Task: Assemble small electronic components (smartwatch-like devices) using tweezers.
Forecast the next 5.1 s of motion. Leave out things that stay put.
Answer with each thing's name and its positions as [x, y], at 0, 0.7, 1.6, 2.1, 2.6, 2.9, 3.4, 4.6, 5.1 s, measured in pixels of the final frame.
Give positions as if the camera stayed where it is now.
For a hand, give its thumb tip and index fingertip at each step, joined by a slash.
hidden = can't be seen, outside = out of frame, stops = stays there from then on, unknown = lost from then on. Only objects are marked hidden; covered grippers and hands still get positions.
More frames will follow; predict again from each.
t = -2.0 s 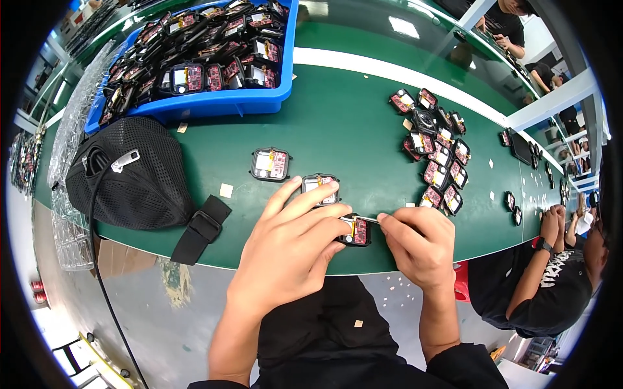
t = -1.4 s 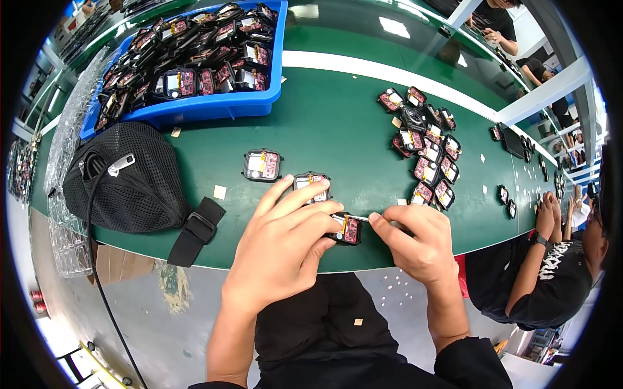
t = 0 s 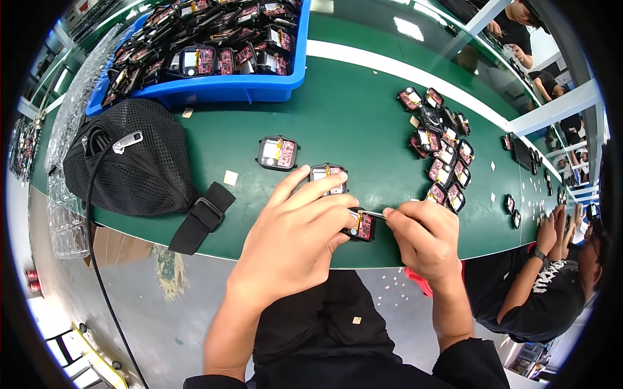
metal tweezers: [380, 215] [379, 214] [379, 214] [379, 214] [378, 214] [382, 213] [368, 221] stops
black smartwatch case with pink circuit board: [357, 225] hidden hidden hidden hidden [360, 222] [328, 218] [344, 227] [342, 224]
right hand: [393, 224]/[389, 213] [392, 222]/[390, 212] [391, 223]/[390, 214] [391, 222]/[390, 213] [393, 225]/[388, 213] [391, 220]/[391, 212] [366, 231]/[374, 218] stops

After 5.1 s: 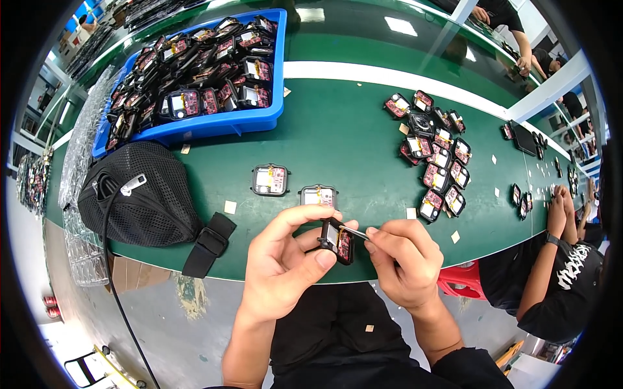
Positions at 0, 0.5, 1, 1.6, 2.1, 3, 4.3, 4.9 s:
metal tweezers: [363, 235] [364, 235] [361, 233] [361, 235] [424, 231] [388, 352] [372, 242] [371, 242]
black smartwatch case with pink circuit board: [337, 241] [339, 241] [339, 238] [338, 235] [333, 231] [291, 217] stops
black smartwatch case with pink circuit board: [430, 205] [430, 205] [430, 205] [430, 205] [426, 214] [346, 323] [351, 248] [354, 249]
left hand: [333, 256]/[329, 210] [335, 254]/[330, 208] [335, 252]/[329, 206] [336, 252]/[330, 203] [334, 245]/[325, 213] [338, 289]/[364, 288] [357, 275]/[342, 219] [359, 277]/[346, 221]
right hand: [366, 242]/[370, 232] [368, 242]/[371, 232] [364, 241]/[368, 232] [365, 245]/[368, 233] [412, 233]/[429, 212] [367, 319]/[361, 314] [374, 247]/[381, 238] [376, 247]/[380, 238]

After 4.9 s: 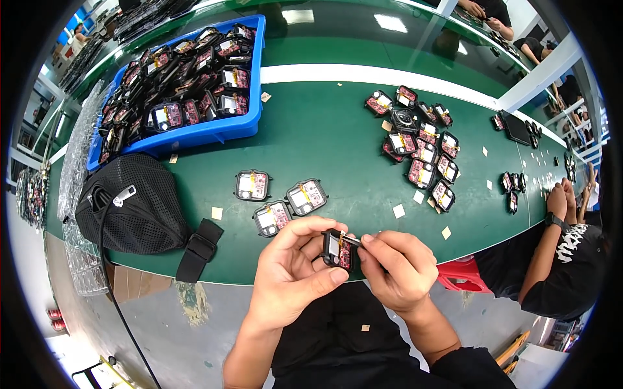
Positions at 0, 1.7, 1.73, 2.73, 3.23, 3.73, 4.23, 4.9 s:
metal tweezers: [357, 242] [354, 238] [353, 238] [433, 223] [411, 244] [364, 298] [374, 225] [360, 224]
black smartwatch case with pink circuit board: [337, 250] [338, 245] [337, 246] [277, 181] [287, 170] stops
black smartwatch case with pink circuit board: [442, 196] [442, 196] [442, 196] [431, 215] [399, 229] [340, 284] [335, 241] [342, 234]
left hand: [345, 277]/[330, 222] [347, 266]/[331, 220] [347, 266]/[331, 220] [291, 203]/[275, 192] [285, 195]/[271, 183] [321, 258]/[350, 248] [331, 254]/[321, 209] [346, 256]/[328, 211]
right hand: [363, 246]/[365, 238] [362, 246]/[362, 236] [362, 246]/[362, 236] [426, 224]/[437, 213] [390, 246]/[407, 221] [351, 276]/[351, 262] [360, 240]/[374, 211] [364, 231]/[366, 220]

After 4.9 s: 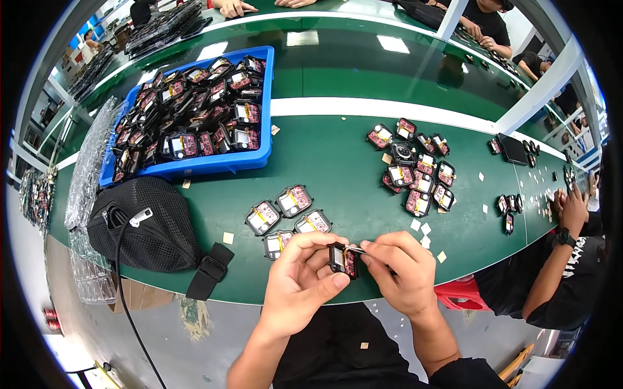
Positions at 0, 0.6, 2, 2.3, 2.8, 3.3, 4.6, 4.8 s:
metal tweezers: [360, 250] [360, 252] [356, 249] [409, 233] [394, 261] [395, 292] [361, 256] [362, 256]
black smartwatch case with pink circuit board: [343, 261] [340, 261] [343, 259] [340, 264] [277, 216] [270, 214] stops
black smartwatch case with pink circuit board: [418, 202] [418, 202] [418, 202] [416, 202] [392, 243] [369, 272] [343, 263] [342, 263]
left hand: [346, 279]/[330, 239] [346, 281]/[331, 240] [349, 278]/[332, 237] [349, 283]/[326, 245] [286, 231]/[273, 218] [347, 277]/[343, 246] [341, 281]/[333, 236] [340, 280]/[332, 236]
right hand: [363, 256]/[365, 246] [361, 257]/[364, 249] [364, 257]/[362, 247] [395, 237]/[408, 216] [377, 261]/[397, 243] [367, 290]/[382, 264] [364, 260]/[367, 251] [364, 262]/[369, 254]

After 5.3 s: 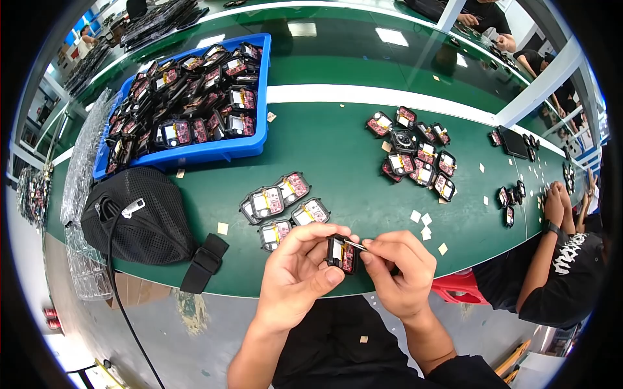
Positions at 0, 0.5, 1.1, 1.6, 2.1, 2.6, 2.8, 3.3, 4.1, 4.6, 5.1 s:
metal tweezers: [361, 247] [360, 244] [362, 244] [362, 243] [363, 243] [365, 245] [380, 245] [379, 244] [396, 210] [392, 261] [371, 245]
black smartwatch case with pink circuit board: [342, 254] [341, 252] [341, 251] [342, 251] [344, 251] [341, 252] [338, 259] [337, 254] [265, 207] [225, 179] [225, 179]
black smartwatch case with pink circuit board: [401, 164] [401, 164] [401, 164] [401, 164] [401, 164] [401, 164] [401, 164] [401, 164] [394, 196] [355, 247] [325, 244]
left hand: [340, 272]/[331, 225] [343, 270]/[332, 226] [343, 269]/[332, 224] [344, 269]/[333, 224] [348, 273]/[335, 225] [346, 275]/[331, 226] [336, 281]/[331, 227] [324, 254]/[329, 224] [258, 192]/[265, 173] [351, 268]/[345, 230] [339, 267]/[314, 215]
right hand: [362, 254]/[367, 246] [364, 248]/[366, 244] [364, 251]/[369, 242] [365, 252]/[369, 243] [367, 251]/[370, 243] [365, 252]/[368, 243] [371, 247]/[376, 237] [371, 246]/[377, 233] [385, 211]/[402, 200] [356, 267]/[368, 248] [354, 253]/[366, 232]

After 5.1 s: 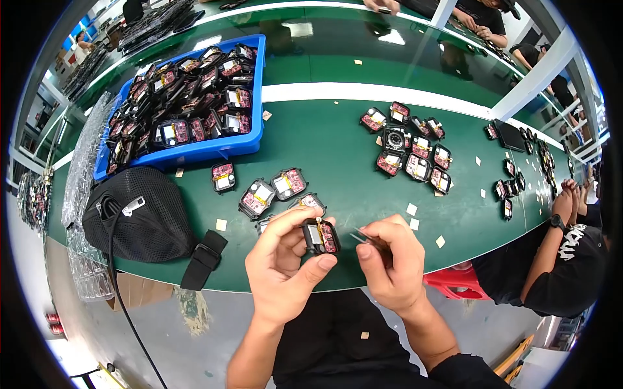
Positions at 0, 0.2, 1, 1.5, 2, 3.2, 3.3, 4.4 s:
metal tweezers: [368, 239] [361, 242] [352, 241] [353, 239] [350, 239] [390, 223] [384, 234] [360, 237]
black smartwatch case with pink circuit board: [321, 236] [323, 240] [333, 248] [334, 245] [332, 246] [250, 203] stops
black smartwatch case with pink circuit board: [389, 162] [389, 162] [389, 162] [389, 162] [389, 162] [377, 205] [365, 215] [343, 244]
left hand: [337, 261]/[311, 210] [333, 266]/[311, 209] [342, 273]/[324, 218] [342, 267]/[329, 215] [339, 264]/[323, 215] [308, 249]/[294, 233] [326, 260]/[309, 231] [346, 266]/[329, 219]
right hand: [352, 248]/[363, 226] [352, 247]/[359, 233] [352, 248]/[354, 238] [355, 245]/[358, 237] [351, 243]/[354, 235] [379, 218]/[390, 210] [372, 232]/[380, 218] [364, 245]/[369, 235]

